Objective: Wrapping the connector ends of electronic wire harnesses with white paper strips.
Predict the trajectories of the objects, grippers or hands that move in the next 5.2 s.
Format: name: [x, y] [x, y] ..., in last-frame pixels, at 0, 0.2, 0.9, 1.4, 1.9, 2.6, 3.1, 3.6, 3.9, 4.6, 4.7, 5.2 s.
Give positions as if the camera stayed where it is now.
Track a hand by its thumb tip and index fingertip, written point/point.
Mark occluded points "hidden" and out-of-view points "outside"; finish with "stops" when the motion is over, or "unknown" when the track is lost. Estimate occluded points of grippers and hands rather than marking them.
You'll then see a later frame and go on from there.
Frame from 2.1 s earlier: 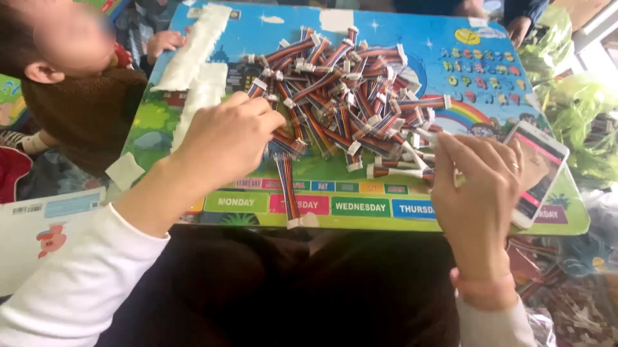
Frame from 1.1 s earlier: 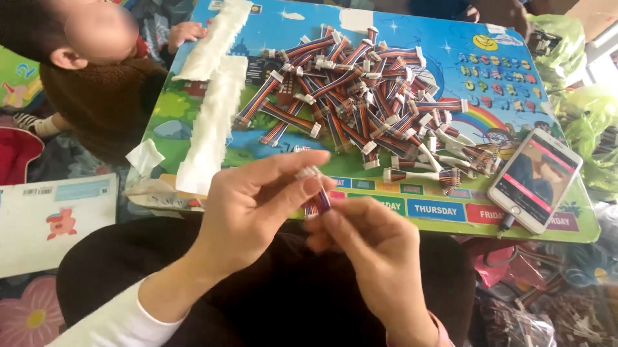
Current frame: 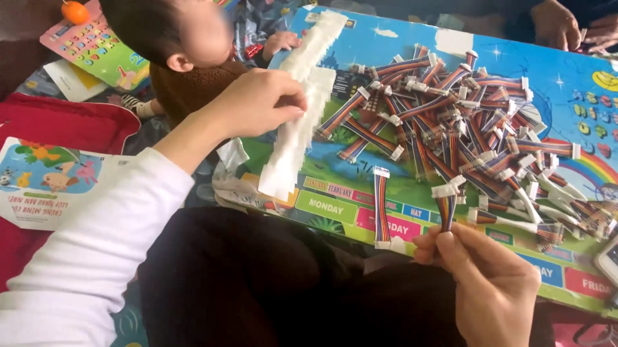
multicolored wire harness: [446, 217] [443, 216] [436, 217] [438, 217] [438, 218] [433, 214] [433, 214] [433, 217] [436, 215] [437, 239] [448, 244] [460, 239]
small white paper strip: hidden hidden hidden hidden hidden hidden hidden hidden [264, 145] [442, 283] [435, 271] [450, 265]
left hand: [296, 114]/[299, 111] [302, 107]/[305, 105] [305, 113]/[306, 111] [296, 112]/[294, 111] [303, 110]/[304, 111] [302, 93]/[304, 94] [299, 106]/[297, 106] [294, 123]/[292, 126] [269, 137]/[258, 133] [415, 272]/[411, 269] [435, 273]/[422, 267] [449, 264]/[431, 263]
right hand: [451, 244]/[448, 227] [452, 246]/[449, 230] [444, 245]/[438, 230] [446, 244]/[440, 226] [445, 244]/[442, 227] [439, 235]/[432, 221] [439, 237]/[431, 223] [439, 241]/[435, 225] [444, 244]/[439, 225] [435, 275]/[429, 250] [428, 274]/[425, 248] [443, 281]/[430, 258]

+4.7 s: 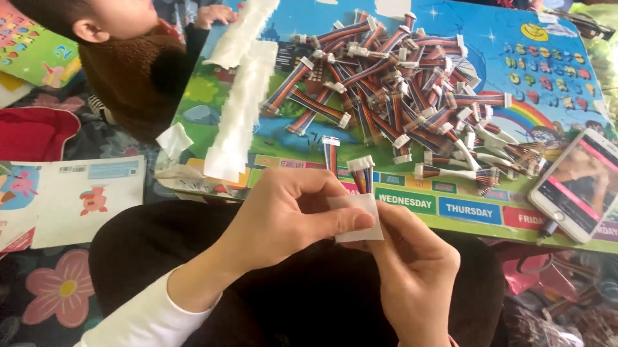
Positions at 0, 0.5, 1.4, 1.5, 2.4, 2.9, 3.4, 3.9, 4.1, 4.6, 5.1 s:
multicolored wire harness: [365, 191] [364, 183] [406, 254] [400, 252] [408, 255] [410, 256] [488, 161] [469, 171] stops
multicolored wire harness: [331, 157] [331, 157] [331, 157] [331, 157] [331, 157] [331, 157] [331, 157] [299, 217] [318, 227] [318, 244] [322, 245]
small white paper strip: [356, 218] [357, 209] [406, 252] [402, 250] [407, 254] [452, 203] [488, 161] [469, 171] stops
left hand: [363, 223]/[353, 220] [371, 210]/[357, 213] [384, 269]/[409, 264] [399, 270]/[417, 264] [399, 259]/[413, 244] [402, 242]/[406, 241] [343, 223]/[348, 150] [320, 221]/[321, 167] [310, 218]/[318, 185] [304, 226]/[313, 204] [295, 251]/[301, 245]
right hand: [368, 229]/[365, 206] [378, 232]/[367, 214] [425, 278]/[436, 281] [418, 278]/[443, 281] [422, 276]/[421, 253] [411, 264]/[414, 256] [496, 168]/[496, 160] [334, 240]/[317, 232] [331, 244]/[312, 248] [319, 256]/[301, 258] [328, 266]/[318, 278]

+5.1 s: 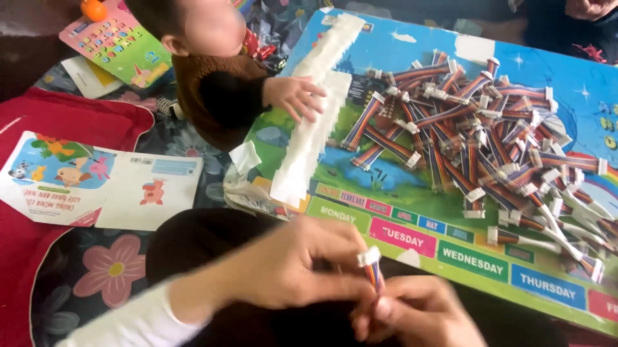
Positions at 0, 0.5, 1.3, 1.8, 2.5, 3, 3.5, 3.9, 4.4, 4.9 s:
multicolored wire harness: [375, 281] [434, 200] [436, 194] [429, 199] [429, 196] [426, 198] [396, 232] [435, 213] [421, 217] [410, 245]
small white paper strip: hidden hidden hidden hidden hidden [287, 184] [338, 236] [379, 228] [403, 234] [409, 251]
left hand: [365, 296]/[370, 289] [315, 147]/[313, 146] [304, 149]/[300, 147] [315, 153]/[313, 152] [305, 152]/[319, 142] [270, 189]/[282, 189] [338, 234]/[358, 165] [358, 229]/[362, 228] [420, 243]/[400, 244] [405, 214]/[398, 245]
right hand: [380, 306]/[367, 317] [438, 224]/[439, 212] [440, 219]/[440, 207] [436, 221]/[435, 208] [435, 218]/[437, 208] [431, 222]/[434, 210] [404, 244]/[387, 247] [437, 238]/[415, 219] [425, 267]/[410, 229] [423, 286]/[430, 275]

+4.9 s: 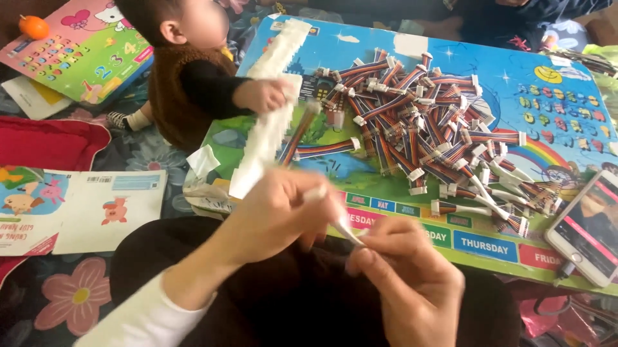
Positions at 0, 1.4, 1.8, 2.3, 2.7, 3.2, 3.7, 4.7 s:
multicolored wire harness: [340, 222] [345, 261] [375, 256] [549, 186] [551, 185] [554, 185] [541, 181] [469, 294]
multicolored wire harness: [326, 149] [326, 149] [326, 149] [332, 161] [370, 196] [327, 208] [326, 202] [401, 298]
small white paper strip: [346, 229] [346, 263] hidden hidden hidden hidden hidden [469, 294]
left hand: [334, 196]/[335, 225] [336, 256]/[329, 253] [370, 261]/[360, 255] [319, 161]/[316, 154] [369, 216]/[393, 170] [345, 188]/[355, 198] [373, 199]/[380, 204] [446, 288]/[461, 292]
right hand: [362, 259]/[366, 248] [352, 280]/[350, 261] [385, 268]/[381, 253] [533, 198]/[541, 182] [361, 242]/[354, 210] [540, 203]/[544, 186] [542, 188]/[542, 188] [468, 305]/[474, 302]

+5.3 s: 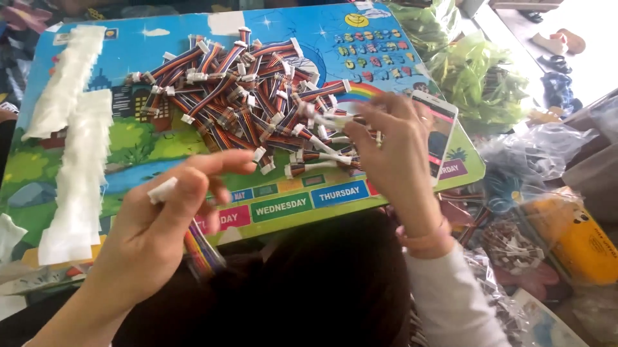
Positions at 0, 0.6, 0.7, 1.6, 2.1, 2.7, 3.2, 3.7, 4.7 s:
multicolored wire harness: [191, 234] [222, 238] [208, 252] [214, 170] [212, 177] [202, 179] [200, 177] [228, 175] [303, 255]
left hand: [194, 174]/[248, 164] [214, 211]/[231, 188] [183, 229]/[205, 194] [39, 112]/[51, 113] [89, 103]/[76, 109] [81, 88]/[76, 91] [99, 82]/[96, 82] unknown
right hand: [346, 127]/[348, 107] [243, 256]/[222, 262] [241, 263]/[220, 267] [236, 191]/[234, 177] [234, 197]/[231, 184] [225, 199]/[222, 185] [218, 199]/[213, 188] [237, 194]/[229, 183] [316, 273]/[295, 259]

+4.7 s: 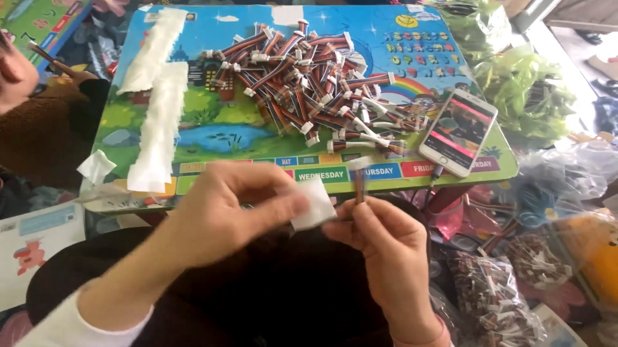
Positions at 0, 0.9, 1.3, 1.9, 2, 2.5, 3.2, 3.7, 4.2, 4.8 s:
multicolored wire harness: [360, 190] [315, 202] [315, 226] [321, 236] [316, 240] [301, 239] [311, 228] [372, 152] [353, 159] [353, 159]
multicolored wire harness: hidden hidden hidden hidden hidden hidden hidden [295, 107] [273, 114] [271, 160]
small white paper strip: [312, 203] [322, 219] [321, 208] [318, 237] [315, 241] [301, 240] [311, 229] [333, 191] [352, 159] [352, 159]
left hand: [304, 210]/[305, 213] [330, 201]/[328, 190] [293, 253]/[312, 228] [299, 244]/[307, 236] [298, 245]/[305, 239] [291, 240]/[297, 234] [309, 224]/[302, 216] [297, 118]/[306, 112] [272, 144]/[293, 140] [278, 147]/[275, 147]
right hand: [366, 212]/[348, 202] [335, 232]/[332, 223] [327, 241]/[336, 235] [325, 245]/[313, 227] [323, 248]/[315, 241] [316, 250]/[312, 238] [324, 229]/[316, 221] [367, 157]/[367, 139] [358, 151]/[354, 129] [286, 169]/[273, 162]

